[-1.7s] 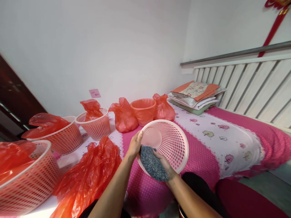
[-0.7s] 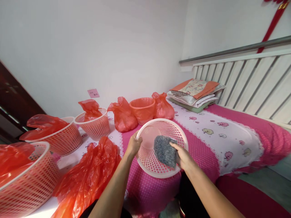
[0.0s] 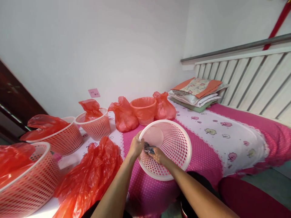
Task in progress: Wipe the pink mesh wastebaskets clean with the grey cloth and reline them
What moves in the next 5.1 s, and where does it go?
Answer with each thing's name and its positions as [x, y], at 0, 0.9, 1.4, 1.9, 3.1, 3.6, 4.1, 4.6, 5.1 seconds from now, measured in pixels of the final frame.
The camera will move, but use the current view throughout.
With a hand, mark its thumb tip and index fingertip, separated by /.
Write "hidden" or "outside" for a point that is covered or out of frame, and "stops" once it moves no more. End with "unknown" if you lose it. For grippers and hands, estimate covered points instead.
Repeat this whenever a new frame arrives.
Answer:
pink mesh wastebasket: [164, 149] [165, 149] [165, 149] [165, 148] [163, 146] [162, 145] [161, 144] [160, 143] [157, 145]
grey cloth: [149, 148] [158, 168] [156, 169] [160, 151] [167, 158] [180, 150] [180, 146] [177, 145] [164, 132]
left hand: [144, 141]/[147, 132] [147, 132]/[149, 131] [146, 132]/[148, 130] stops
right hand: [146, 155]/[144, 150] [150, 158]/[150, 161] [151, 156]/[148, 159] [163, 140]/[158, 141] [170, 140]/[164, 146] [182, 139]/[182, 143] [182, 134]/[180, 139] [180, 133]/[180, 142] [167, 137]/[163, 133]

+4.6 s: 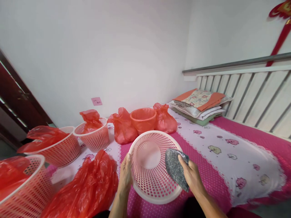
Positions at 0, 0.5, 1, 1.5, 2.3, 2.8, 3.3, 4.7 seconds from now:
pink mesh wastebasket: [157, 166] [154, 168] [157, 171] [158, 169] [158, 170] [158, 170] [158, 168] [162, 172]
grey cloth: [176, 168] [162, 153] [152, 164] [144, 173] [147, 183] [149, 192] [154, 182] [148, 178]
left hand: [130, 154]/[136, 150] [127, 153]/[133, 150] [129, 155]/[136, 153] [131, 154]/[137, 151] [131, 154]/[138, 157] [131, 155]/[137, 153] [131, 155]/[137, 153] [137, 156]/[140, 151]
right hand: [179, 156]/[180, 164] [165, 160]/[161, 154] unknown

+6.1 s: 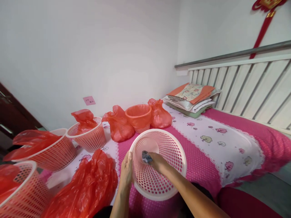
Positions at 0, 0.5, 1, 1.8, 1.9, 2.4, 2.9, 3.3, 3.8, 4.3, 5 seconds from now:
grey cloth: [146, 157] [148, 169] [151, 174] [156, 186] [156, 186] [160, 189] [153, 184] [149, 180] [172, 160] [176, 159] [176, 156]
left hand: [130, 151]/[134, 147] [132, 152]/[136, 148] [132, 151]/[137, 148] [131, 152]/[136, 148] [131, 152]/[136, 148] [131, 152]/[136, 149] [132, 152]/[137, 149] [134, 153]/[139, 149] [130, 153]/[135, 149] [132, 154]/[135, 158] [132, 153]/[131, 147]
right hand: [149, 160]/[145, 162] [150, 177]/[148, 173] unknown

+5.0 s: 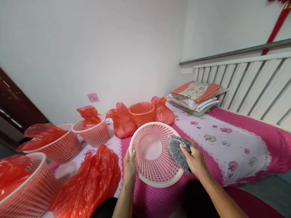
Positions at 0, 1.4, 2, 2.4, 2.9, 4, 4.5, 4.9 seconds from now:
pink mesh wastebasket: [157, 154] [164, 158] [163, 158] [163, 158] [164, 158] [162, 153] [158, 151] [163, 154]
grey cloth: [178, 153] [153, 169] [154, 176] [155, 176] [155, 175] [181, 151] [178, 152] [169, 147]
left hand: [135, 148]/[134, 143] [138, 147]/[142, 145] [137, 147]/[140, 144] [138, 147]/[141, 144] [139, 147]/[142, 145] [146, 158]/[142, 147] [140, 149]/[138, 146] [140, 148]/[140, 144]
right hand: [181, 145]/[180, 142] [148, 166]/[148, 167] [148, 167]/[146, 167] [150, 164]/[147, 166] [152, 161]/[146, 166] [182, 142]/[182, 146] [181, 143]/[180, 143] [171, 150]/[167, 144]

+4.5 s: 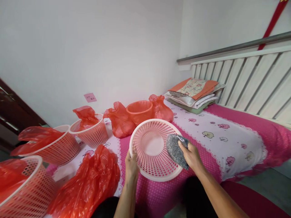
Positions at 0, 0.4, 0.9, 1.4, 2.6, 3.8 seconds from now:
pink mesh wastebasket: [157, 150] [162, 152] [166, 155] stops
grey cloth: [176, 150] [167, 145] [152, 152] [150, 157] [155, 173] [162, 156]
left hand: [138, 149]/[136, 145] [138, 147]/[138, 143] [139, 147]/[142, 142] stops
right hand: [179, 141]/[178, 141] [169, 149]/[165, 142] [151, 155]/[149, 153] [151, 163]/[148, 162] [148, 161]/[147, 166] [163, 142]/[157, 146]

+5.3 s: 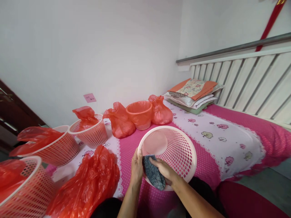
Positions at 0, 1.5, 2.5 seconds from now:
grey cloth: [153, 172] [180, 147] hidden
right hand: [148, 157]/[146, 163] [182, 137]/[180, 138] unknown

